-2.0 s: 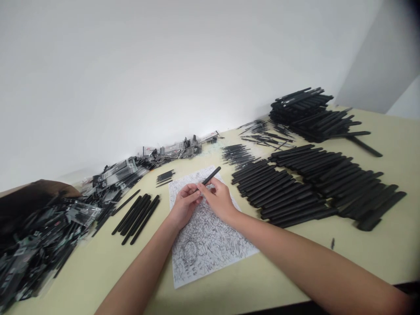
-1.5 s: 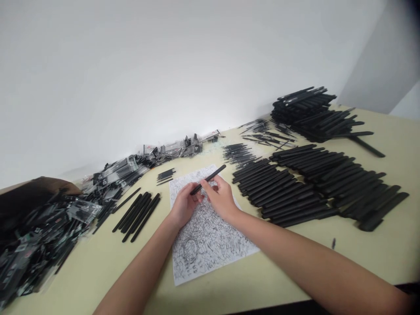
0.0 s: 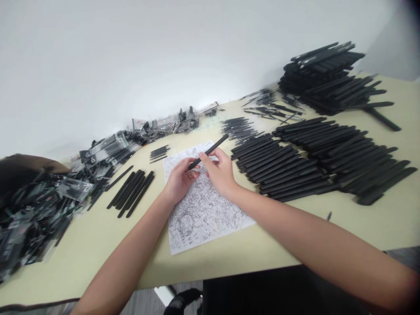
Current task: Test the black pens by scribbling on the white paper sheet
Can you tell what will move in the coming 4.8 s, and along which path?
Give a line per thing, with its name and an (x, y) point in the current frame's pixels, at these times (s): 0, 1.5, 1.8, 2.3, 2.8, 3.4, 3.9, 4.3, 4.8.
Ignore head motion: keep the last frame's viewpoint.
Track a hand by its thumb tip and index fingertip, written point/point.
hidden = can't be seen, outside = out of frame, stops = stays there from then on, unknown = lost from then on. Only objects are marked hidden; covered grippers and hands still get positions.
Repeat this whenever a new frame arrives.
left hand: (191, 159)/(195, 160) (194, 162)/(196, 161) (196, 165)/(194, 160) (194, 162)/(195, 162) (190, 160)/(192, 160) (197, 167)/(192, 160) (192, 160)/(194, 161) (196, 166)/(193, 160) (190, 158)/(194, 160)

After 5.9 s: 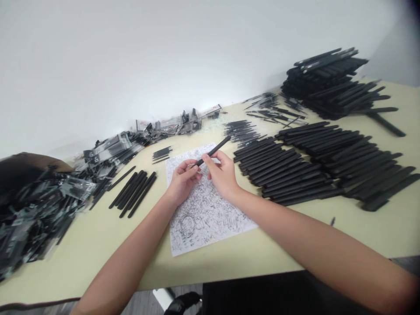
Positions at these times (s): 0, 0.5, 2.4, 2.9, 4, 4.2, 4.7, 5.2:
black pen: (211, 152) (211, 153) hidden (140, 188) (142, 197) stops
right hand: (203, 154)/(206, 160) (202, 154)/(207, 161) (188, 178)/(193, 175) (190, 191)/(193, 188) (186, 182)/(191, 186) (187, 192)/(196, 192) (189, 192)/(198, 194) (190, 193)/(198, 195)

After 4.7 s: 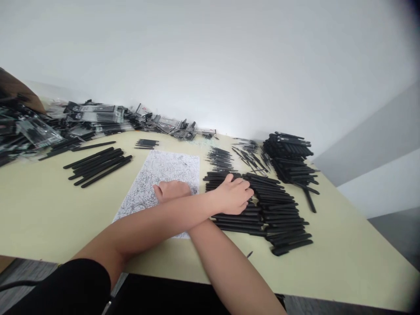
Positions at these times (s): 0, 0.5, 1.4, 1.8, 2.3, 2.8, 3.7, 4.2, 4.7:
black pen: hidden hidden hidden hidden hidden hidden (244, 179) (158, 159) (158, 165)
left hand: (248, 200)/(245, 196) (247, 196)/(247, 196) (252, 202)/(256, 200) (253, 199)/(257, 197) (249, 200)/(252, 199) (249, 199)/(249, 198) (250, 187)/(248, 189) (147, 136)/(148, 141) (146, 142)/(146, 148)
right hand: (156, 187)/(162, 193) (156, 188)/(162, 193) (157, 189)/(162, 194) (156, 189)/(162, 194) (156, 189)/(162, 194) (156, 189)/(162, 194) (156, 189)/(163, 194) (156, 183)/(161, 189) (159, 177)/(165, 185)

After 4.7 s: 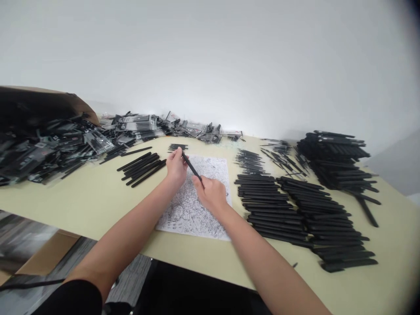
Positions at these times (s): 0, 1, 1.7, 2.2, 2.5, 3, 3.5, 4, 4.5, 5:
black pen: (192, 167) (202, 158) (203, 159) (203, 159) (203, 158) (204, 158) (203, 157) (201, 159) stops
left hand: (181, 146)/(180, 151) (196, 153)/(192, 145) (199, 159)/(198, 149) (200, 161)/(199, 149) (200, 157)/(200, 152) (199, 155)/(200, 151) (200, 152)/(197, 154) (197, 150)/(195, 155) stops
right hand: (194, 178)/(197, 186) (220, 166)/(211, 184) (220, 166)/(212, 183) (221, 166)/(213, 182) (222, 165)/(215, 181) (222, 165)/(215, 182) (222, 166)/(214, 182) (210, 169)/(212, 183) (211, 169)/(209, 183) (210, 169)/(209, 183)

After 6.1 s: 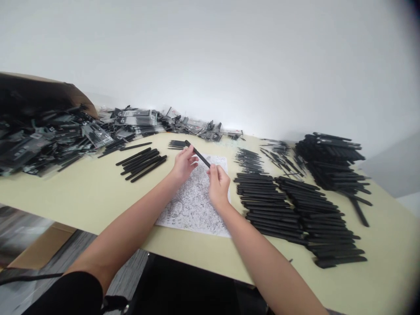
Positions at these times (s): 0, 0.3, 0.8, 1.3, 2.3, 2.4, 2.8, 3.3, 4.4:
black pen: (199, 155) (200, 155) (200, 156) (201, 155) (201, 155) (201, 154) (186, 147) (170, 142) (169, 139)
left hand: (195, 144)/(193, 151) (194, 143)/(193, 150) (194, 143)/(189, 152) (195, 144)/(188, 153) (195, 144)/(188, 154) (193, 143)/(187, 153) (185, 140)/(183, 150) (169, 136)/(168, 144) (170, 136)/(167, 140)
right hand: (213, 165)/(208, 175) (211, 165)/(211, 167) (214, 163)/(209, 172) (215, 163)/(210, 169) (213, 164)/(211, 162) stops

